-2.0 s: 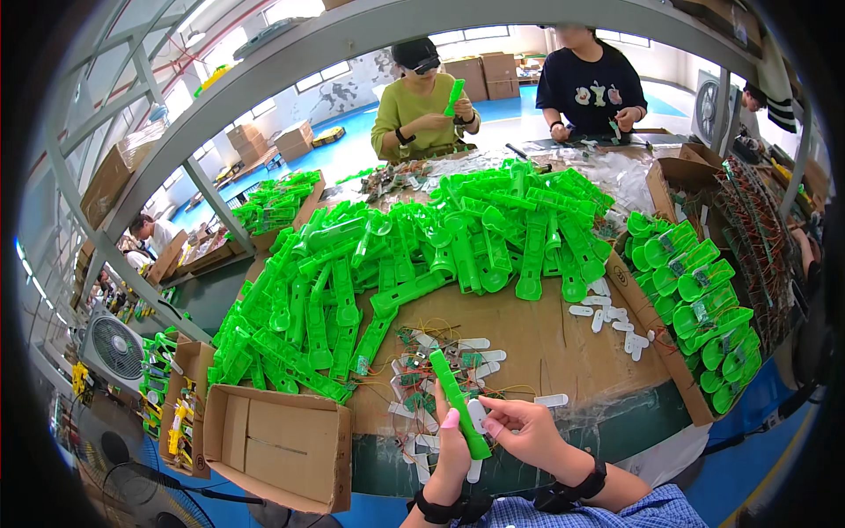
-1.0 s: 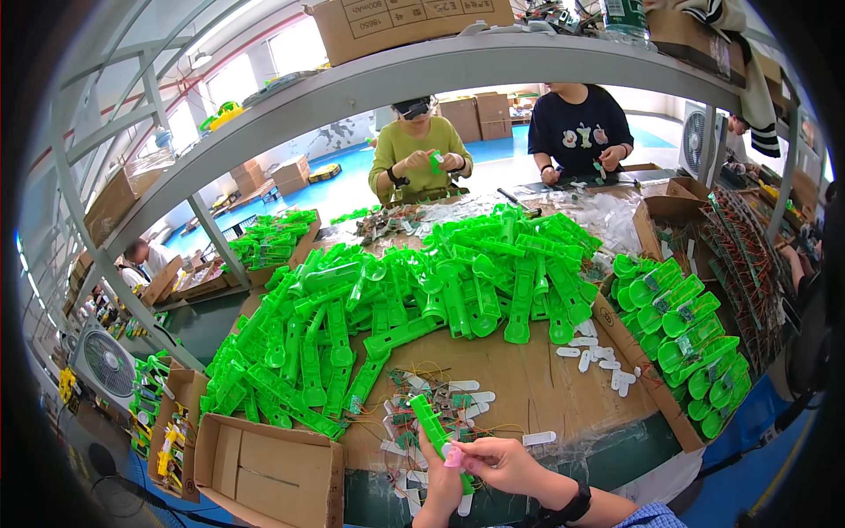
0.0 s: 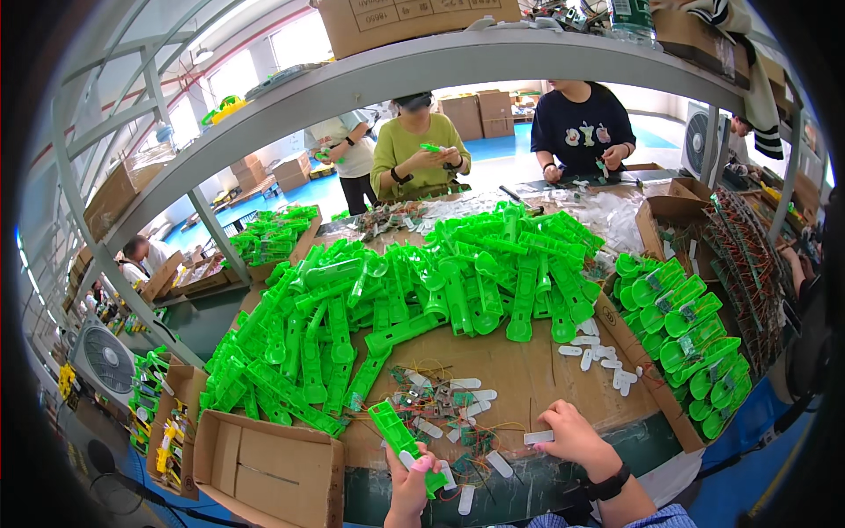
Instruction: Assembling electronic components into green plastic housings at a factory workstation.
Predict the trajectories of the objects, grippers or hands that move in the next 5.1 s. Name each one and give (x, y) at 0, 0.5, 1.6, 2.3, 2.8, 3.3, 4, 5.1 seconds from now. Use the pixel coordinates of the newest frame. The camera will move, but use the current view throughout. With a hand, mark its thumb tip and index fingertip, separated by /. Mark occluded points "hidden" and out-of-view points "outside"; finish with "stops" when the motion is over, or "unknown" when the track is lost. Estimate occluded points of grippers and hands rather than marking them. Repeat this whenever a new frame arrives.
green plastic housing: (403, 445) (401, 448) (389, 451) (395, 451) (397, 452) (405, 442) (429, 409) (412, 423)
small white plastic clip: (408, 461) (407, 464) (396, 470) (400, 470) (402, 470) (413, 463) (442, 444) (432, 457)
wired circuit board with white cap: (477, 438) (477, 438) (477, 438) (477, 438) (520, 419) (527, 388) (466, 426) (475, 435)
white oblong plastic piece: (539, 437) (537, 417) hidden (560, 419) stops
left hand: (428, 460)/(404, 436) (423, 461)/(404, 438) (419, 467)/(404, 448) (423, 464)/(412, 451) (424, 464)/(412, 451) (435, 456)/(416, 437) (469, 434)/(437, 404) (464, 444)/(423, 417)
right hand: (539, 443)/(540, 423) (553, 410)/(555, 402) (536, 405)/(530, 399) (543, 429)/(545, 419) (527, 427)/(527, 414) (555, 388)/(551, 379) (496, 429)/(484, 409) (481, 439)/(476, 426)

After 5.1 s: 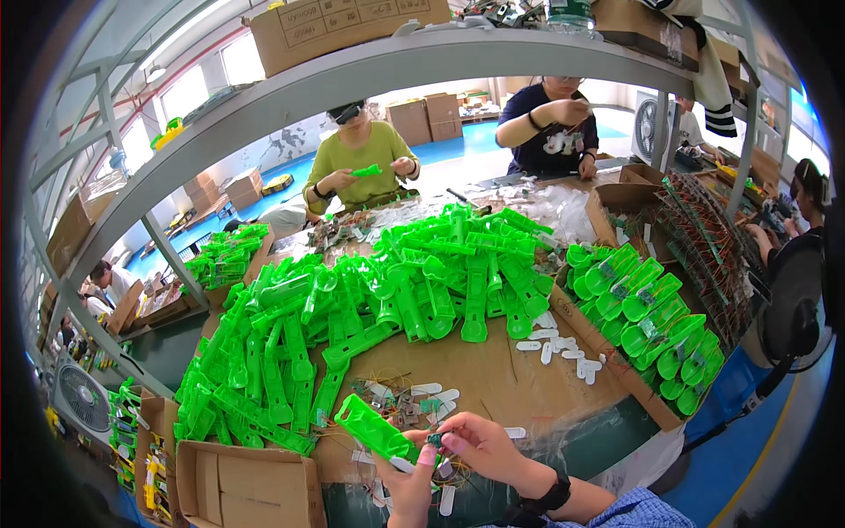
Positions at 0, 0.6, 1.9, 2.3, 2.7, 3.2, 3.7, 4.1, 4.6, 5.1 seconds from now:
green plastic housing: (378, 433) (385, 431) (385, 426) (385, 428) (395, 425) (404, 423) (401, 421) (419, 418) stops
small white plastic clip: (403, 465) (410, 465) (381, 447) (376, 451) (394, 456) (397, 458) (395, 455) (404, 452) stops
wired circuit board with white cap: (434, 440) (438, 438) (429, 425) (423, 435) (407, 459) (404, 463) (410, 456) stops
left hand: (432, 449)/(388, 426) (437, 447)/(401, 426) (374, 441)/(387, 417) (364, 445)/(381, 414) (383, 451)/(391, 413) (387, 457)/(406, 421) (409, 458)/(394, 421) (420, 466)/(408, 424) (420, 469)/(405, 453) (416, 468)/(404, 443)
right hand: (447, 442)/(440, 430) (454, 438)/(450, 430) (454, 426)/(453, 417) (456, 424)/(448, 418) (437, 454)/(434, 445) (427, 463)/(429, 452) (431, 458)/(429, 438) (431, 456)/(423, 425) (437, 453)/(422, 428) (438, 451)/(421, 431)

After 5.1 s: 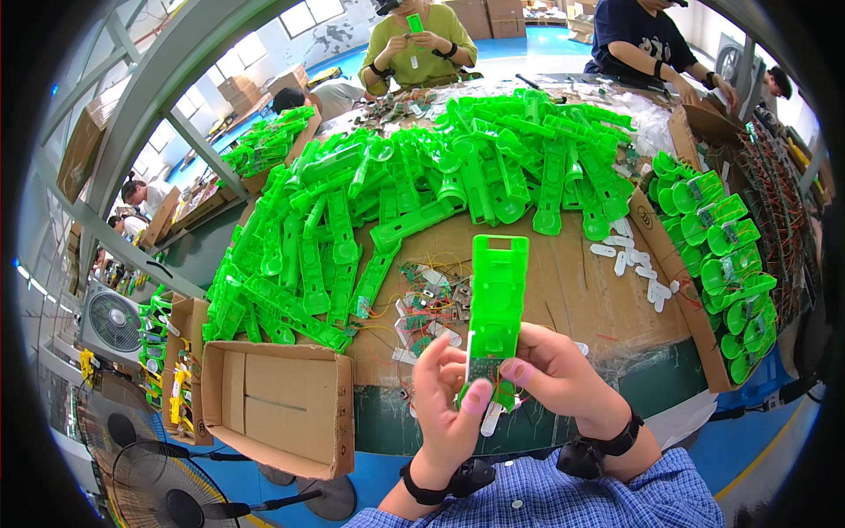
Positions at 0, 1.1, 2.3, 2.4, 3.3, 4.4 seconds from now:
green plastic housing: (494, 321) (460, 306) (505, 305) (503, 306) (514, 312) (349, 313)
small white plastic clip: (467, 359) (451, 360) (474, 353) (473, 352) (479, 363) (352, 342)
wired circuit board with white cap: (483, 374) (474, 364) (490, 368) (488, 365) (494, 373) (372, 335)
left hand: (474, 385)/(465, 349) (475, 355)/(474, 338) (489, 367)/(477, 336) (487, 369)/(476, 336) (492, 376)/(482, 341) (354, 352)/(350, 317)
right hand: (505, 365)/(485, 335) (493, 355)/(483, 331) (495, 358)/(495, 333) (499, 356)/(496, 329) (498, 368)/(502, 330) (487, 399)/(472, 358)

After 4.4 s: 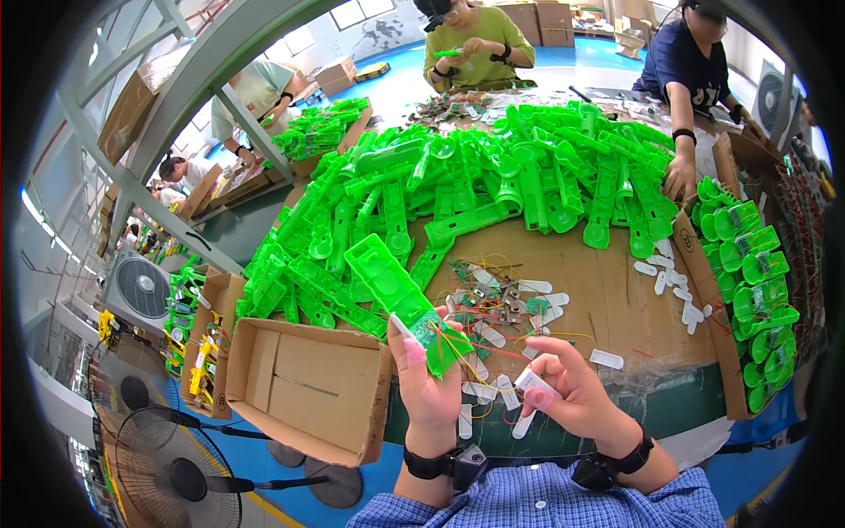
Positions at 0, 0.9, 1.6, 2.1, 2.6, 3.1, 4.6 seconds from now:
green plastic housing: (404, 304) (421, 311) (512, 342) (537, 342) (546, 370) (536, 384) (372, 377)
small white plastic clip: (404, 333) (426, 342) (489, 368) (513, 380) (529, 409) (519, 418) (351, 399)
wired circuit board with white cap: (426, 327) (446, 338) (506, 379) (530, 378) (529, 390) (517, 403) (370, 403)
left hand: (405, 342)/(403, 308) (427, 352)/(404, 323) (463, 366)/(507, 348) (518, 392)/(518, 348) (541, 413)/(533, 348) (526, 427)/(534, 372) (368, 400)/(352, 363)
right hand: (531, 399)/(520, 359) (573, 399)/(555, 365) (591, 334)/(602, 288) (578, 318)/(575, 301) (584, 332)/(578, 320) (579, 346)/(567, 329) (614, 330)/(600, 331)

